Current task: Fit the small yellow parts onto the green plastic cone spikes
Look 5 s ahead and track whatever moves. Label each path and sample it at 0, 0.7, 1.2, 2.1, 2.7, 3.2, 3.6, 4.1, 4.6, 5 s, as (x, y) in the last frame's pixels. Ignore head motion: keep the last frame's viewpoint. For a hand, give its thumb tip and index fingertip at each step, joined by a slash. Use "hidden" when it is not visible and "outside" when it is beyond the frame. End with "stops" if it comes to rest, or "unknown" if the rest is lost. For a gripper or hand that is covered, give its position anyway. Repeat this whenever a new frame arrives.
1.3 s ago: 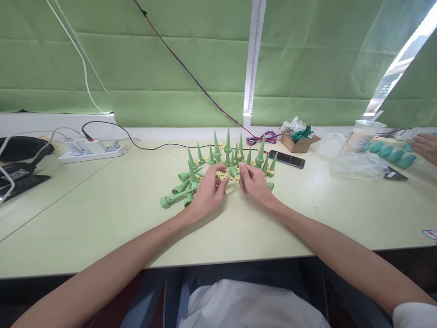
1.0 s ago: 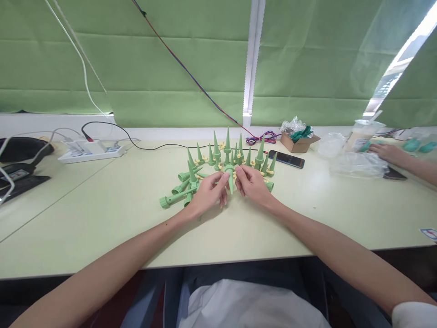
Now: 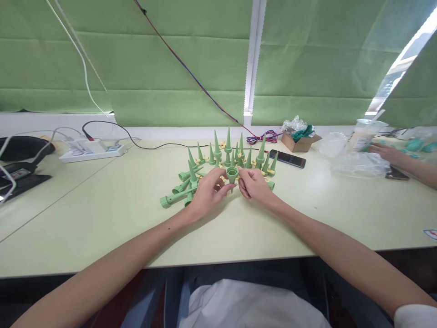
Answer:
green plastic cone spike: (232, 177) (232, 178) (230, 177) (232, 176) (231, 179) (230, 176) (227, 180) (226, 180) (224, 183) (223, 184)
left hand: (235, 184)/(226, 183) (231, 172)/(233, 184) (236, 182)/(229, 186) (234, 185)/(229, 189) (237, 182)/(231, 186) (232, 172)/(230, 181) (232, 172)/(236, 179) (231, 169)/(231, 180) (232, 177)/(228, 182) (229, 176)/(227, 177)
right hand: (236, 167)/(247, 189) (235, 169)/(242, 184) (235, 170)/(243, 185) (236, 174)/(246, 188) (235, 175)/(247, 185) (230, 178)/(245, 186) (222, 189)/(240, 194) (223, 187)/(241, 192) (239, 168)/(241, 176) (241, 178)/(235, 172)

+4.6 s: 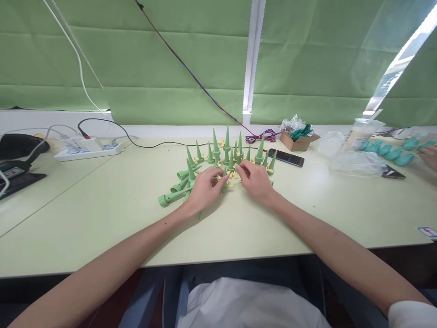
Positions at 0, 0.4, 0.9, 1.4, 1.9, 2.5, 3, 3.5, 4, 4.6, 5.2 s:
green plastic cone spike: (223, 182) (221, 183) (221, 182) (221, 182) (220, 180) (221, 181) (221, 181) (221, 181) (220, 181) (220, 176) (217, 175)
left hand: (231, 176)/(227, 181) (228, 175)/(226, 176) (226, 171)/(222, 166) (223, 170)/(219, 164) (219, 169)/(216, 166) (223, 171)/(221, 172) (223, 171)/(224, 174) (223, 170)/(221, 177) (222, 169)/(219, 173) (228, 177)/(222, 180) (225, 170)/(219, 183)
right hand: (237, 167)/(240, 174) (240, 177)/(233, 170) (239, 180)/(233, 173) (240, 182)/(232, 179) (237, 181)/(231, 180) (233, 173)/(229, 171) (230, 179)/(225, 175) (228, 179)/(224, 173) (231, 173)/(227, 174) (236, 167)/(234, 170) (235, 169)/(232, 173)

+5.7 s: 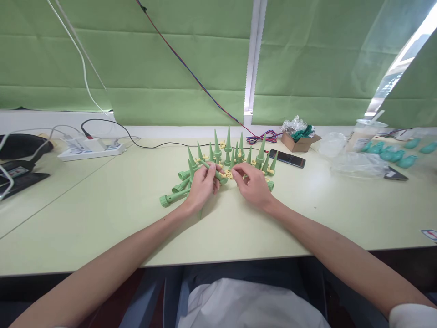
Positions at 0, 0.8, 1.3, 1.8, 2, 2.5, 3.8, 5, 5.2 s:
left hand: (218, 162)/(221, 171) (219, 162)/(223, 167) (225, 166)/(225, 170) (234, 178)/(229, 178) (232, 178)/(230, 178) stops
right hand: (234, 172)/(232, 176) (234, 174)/(232, 178) (232, 175)/(231, 178) (233, 175)/(232, 178) (233, 173)/(233, 179) (232, 172)/(237, 182) (232, 173)/(234, 181) (232, 175)/(232, 179) (232, 174)/(239, 183)

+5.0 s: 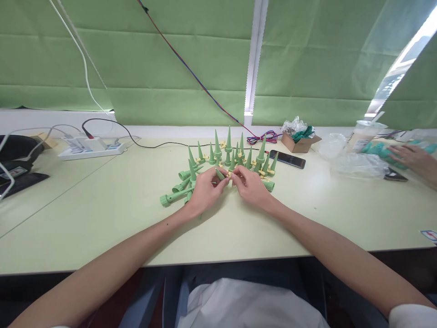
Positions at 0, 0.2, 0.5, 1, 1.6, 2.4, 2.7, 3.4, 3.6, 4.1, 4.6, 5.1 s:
green plastic cone spike: (221, 175) (222, 177) (223, 178) (221, 176) (223, 179) (222, 178) (223, 178) (220, 175) (221, 177) (223, 179) (226, 182) (227, 184)
left hand: (230, 178)/(228, 178) (231, 180)/(230, 180) (232, 182)/(231, 181) (230, 178)/(229, 179) (232, 182)/(232, 181) (231, 179)/(231, 181) (231, 182)/(232, 182) (230, 178)/(229, 180) (230, 179)/(229, 180) (231, 181)/(231, 183) (231, 183)/(235, 185) (232, 185)/(237, 184)
right hand: (232, 175)/(232, 180) (232, 174)/(239, 183) (233, 173)/(242, 186) (232, 171)/(235, 182) (232, 172)/(241, 186) (233, 174)/(236, 182) (232, 173)/(242, 185) (233, 175)/(233, 180) (233, 175)/(234, 180) (233, 174)/(241, 185) stops

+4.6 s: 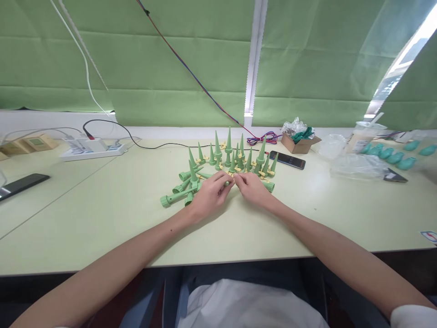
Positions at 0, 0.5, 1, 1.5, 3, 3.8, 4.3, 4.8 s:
green plastic cone spike: (226, 183) (227, 185) (228, 185) (229, 184) (201, 152) (203, 159) stops
left hand: (231, 183)/(235, 186) (232, 185)/(237, 185) (230, 185)/(238, 181) (232, 185)/(236, 185) (205, 152)/(201, 152) (210, 157)/(206, 158) (202, 170)/(192, 169) (209, 161)/(203, 165)
right hand: (234, 174)/(244, 185) (234, 179)/(244, 186) (234, 177)/(245, 184) (234, 177)/(245, 184) (230, 179)/(242, 191) (228, 182)/(241, 194) (228, 182)/(241, 193) (231, 183)/(226, 182)

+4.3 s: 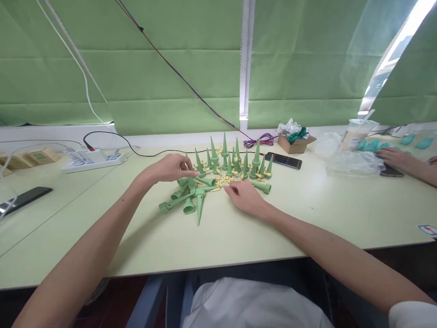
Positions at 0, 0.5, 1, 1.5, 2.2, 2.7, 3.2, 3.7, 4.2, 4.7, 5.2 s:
green plastic cone spike: (191, 181) (193, 177) (218, 189) (220, 185) stops
left hand: (200, 175)/(190, 175) (206, 166)/(200, 170) (225, 185)/(212, 190) (221, 183)/(222, 185) (222, 186)/(223, 184) (222, 186)/(221, 187) (222, 187)/(221, 188) (223, 187)/(219, 189) (224, 187)/(221, 189) (223, 187)/(224, 186) (222, 186)/(223, 184)
right hand: (226, 186)/(238, 196) (229, 186)/(224, 185) (228, 191)/(222, 192) (234, 190)/(229, 191) (233, 187)/(230, 187) (230, 188)/(220, 178) (231, 188)/(219, 178) (233, 188)/(221, 181) (234, 188)/(221, 180) (230, 189)/(224, 186) (230, 189)/(227, 187)

